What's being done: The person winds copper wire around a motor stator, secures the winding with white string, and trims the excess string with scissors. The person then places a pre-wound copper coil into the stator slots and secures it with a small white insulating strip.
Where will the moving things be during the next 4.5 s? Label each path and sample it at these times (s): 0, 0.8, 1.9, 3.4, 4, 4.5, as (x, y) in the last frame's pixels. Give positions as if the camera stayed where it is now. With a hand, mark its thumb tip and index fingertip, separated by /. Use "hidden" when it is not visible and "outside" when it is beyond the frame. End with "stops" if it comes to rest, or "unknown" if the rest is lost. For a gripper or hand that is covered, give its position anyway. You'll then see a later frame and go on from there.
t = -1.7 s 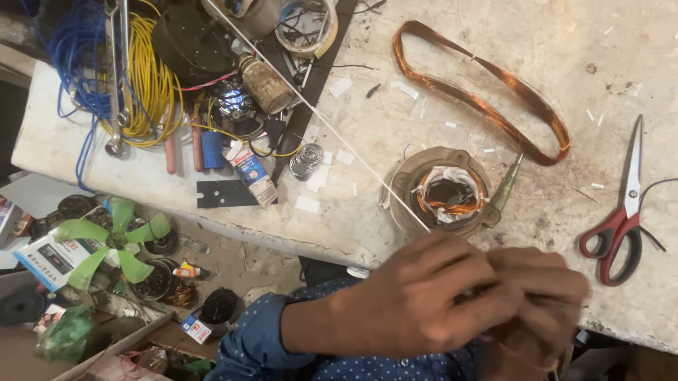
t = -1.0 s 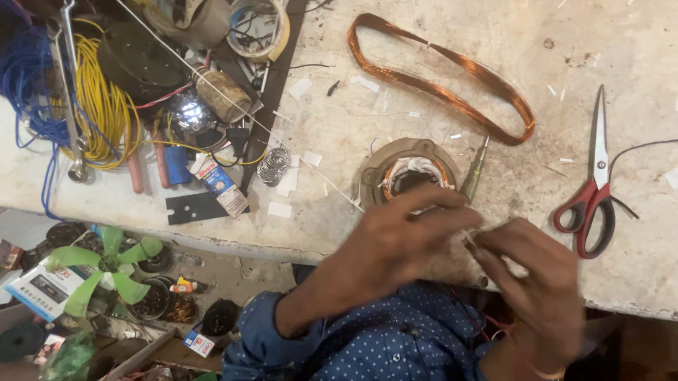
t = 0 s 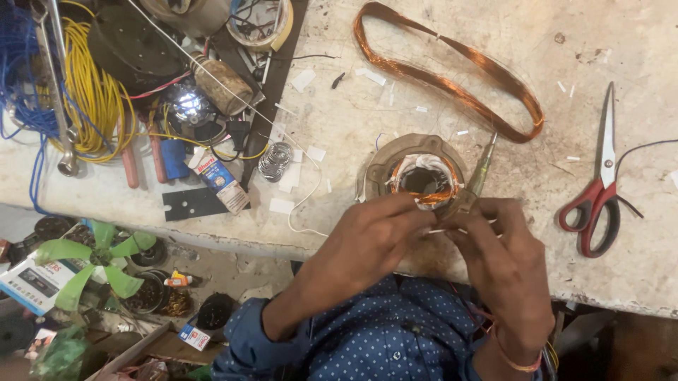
white string: (302, 201) (308, 178) (311, 246) (319, 173) (396, 197) (296, 188)
left hand: (419, 234)/(431, 215) (397, 157)/(391, 155) (394, 220)/(391, 214) (422, 203)/(428, 205) (377, 189)/(368, 188) (420, 175)/(403, 176)
right hand: (445, 230)/(453, 217) (457, 174)/(466, 164) (396, 233)/(402, 226) (431, 206)/(440, 188) (466, 224)/(470, 224) (452, 259)/(441, 265)

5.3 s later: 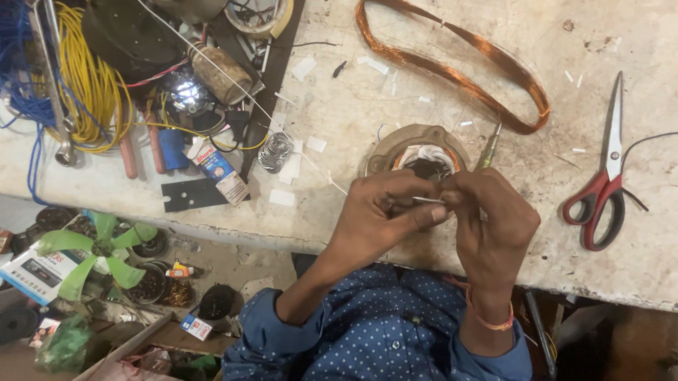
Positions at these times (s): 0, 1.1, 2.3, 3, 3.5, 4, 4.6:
white string: (331, 181) (337, 174) (429, 182) (343, 175) (348, 173) (341, 172) (337, 164)
left hand: (439, 209)/(443, 193) (430, 216)/(434, 212) (417, 163)/(403, 165) (438, 207)/(414, 188) (416, 201)/(416, 189) (414, 205)/(415, 192) (408, 193)/(407, 185)
right hand: (451, 177)/(452, 172) (450, 215)/(457, 214) (433, 224)/(437, 223) (573, 198)/(593, 191) (583, 205)/(604, 196) (610, 187)/(612, 179) (579, 205)/(629, 206)

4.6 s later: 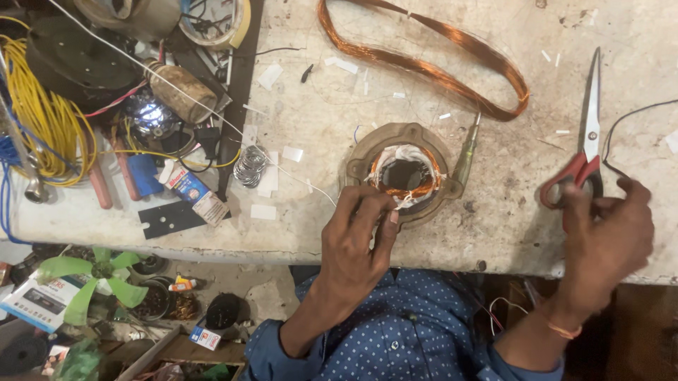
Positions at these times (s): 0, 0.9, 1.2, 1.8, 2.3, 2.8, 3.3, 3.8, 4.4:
white string: (318, 189) (313, 188) (304, 183) (301, 183) (304, 183) (292, 178) (308, 191) (320, 193) (317, 193)
red-handled scissors: (589, 155) (590, 252) (591, 304) (417, 282) (407, 249) (530, 290) (581, 167) (586, 170) (586, 170)
left hand: (392, 210)/(390, 203) (385, 202)/(384, 196) (386, 193)/(383, 187) (388, 182)/(381, 181) (379, 196)/(378, 197) (353, 192)/(365, 193) (389, 218)/(384, 217) (431, 242)/(426, 232) (402, 212)/(408, 176)
right hand: (570, 194)/(620, 190) (646, 262)/outside (604, 318)/(531, 267) (465, 314)/(388, 306) (461, 272)/(383, 280) (493, 334)/(444, 272) (572, 199)/(625, 179) (442, 243)/(448, 231) (479, 200)/(490, 181)

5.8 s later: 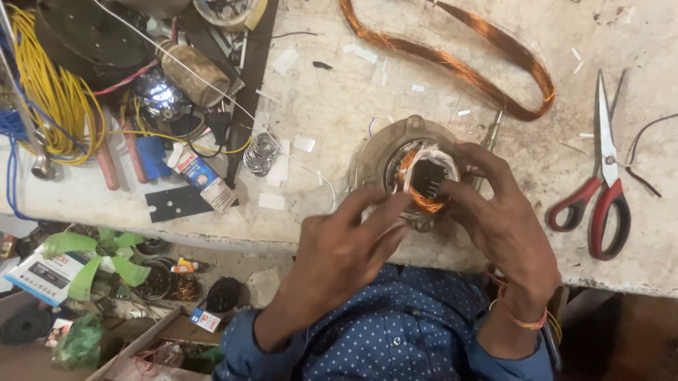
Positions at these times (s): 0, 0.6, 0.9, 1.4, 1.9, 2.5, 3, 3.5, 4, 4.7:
white string: (323, 180) (324, 180) (322, 181) (325, 184) (327, 185) (329, 187) (422, 196) (334, 199) (317, 192) (301, 192)
motor stator with copper windings in metal housing: (424, 175) (428, 173) (427, 175) (426, 175) (425, 175) (424, 177) (436, 183) (429, 196) (416, 190) (410, 194)
left hand: (404, 233)/(409, 197) (410, 206)/(428, 185) (413, 206)/(426, 188) (411, 202)/(426, 192) (411, 214)/(414, 199) (415, 222)/(408, 214) (412, 214)/(423, 202) (414, 229)/(411, 224) (415, 209)/(422, 198) (433, 211)/(453, 188)
right hand: (443, 212)/(443, 182) (439, 209)/(438, 185) (438, 209)/(438, 188) (427, 215)/(431, 189) (433, 203)/(435, 192) (417, 231)/(431, 202) (413, 294)/(418, 270) (466, 257)/(472, 232) (506, 198)/(514, 176) (481, 173)/(491, 142)

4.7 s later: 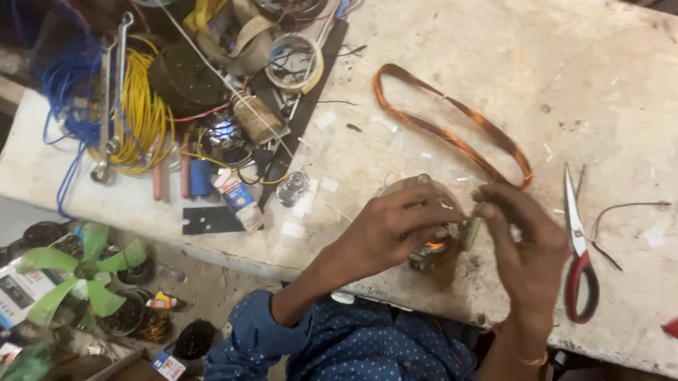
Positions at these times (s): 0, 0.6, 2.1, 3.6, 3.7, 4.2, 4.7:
white string: (334, 210) (346, 216) (316, 181) (346, 208) (346, 209) (440, 262) (353, 204)
left hand: (443, 237)/(461, 219) (442, 239)/(458, 238) (422, 252)/(422, 246) (415, 258)/(422, 249) (413, 253)/(417, 248) (412, 242)/(420, 233) (443, 248)/(441, 248)
right hand: (481, 215)/(490, 190) (457, 244)/(464, 223) (444, 253)/(450, 235) (415, 262)/(430, 257) (417, 260)/(430, 258) (448, 276)/(450, 278) (449, 254)/(459, 250)

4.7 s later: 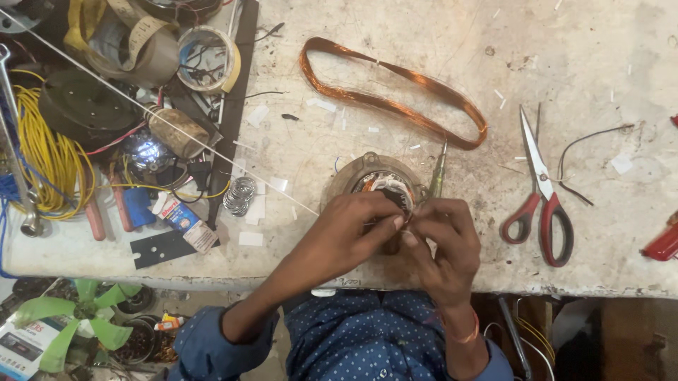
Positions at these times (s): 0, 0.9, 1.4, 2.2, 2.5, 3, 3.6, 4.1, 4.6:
white string: (297, 201) (295, 218) (297, 212) (289, 194) (293, 192) (295, 200) (293, 207) (391, 230) (301, 223)
left hand: (398, 227)/(398, 226) (386, 239)/(387, 229) (390, 230)/(389, 229) (391, 210)/(371, 212) (390, 206)/(366, 213) (389, 238)/(391, 223) (386, 235)/(389, 231) (373, 220)/(375, 215) (396, 245)/(378, 248)
right hand: (406, 231)/(414, 225) (410, 206)/(407, 193) (400, 233)/(406, 225) (411, 244)/(406, 245) (395, 255)/(395, 253) (407, 221)/(404, 211) (407, 218)/(405, 207) (416, 239)/(419, 245) (401, 273)/(403, 271)

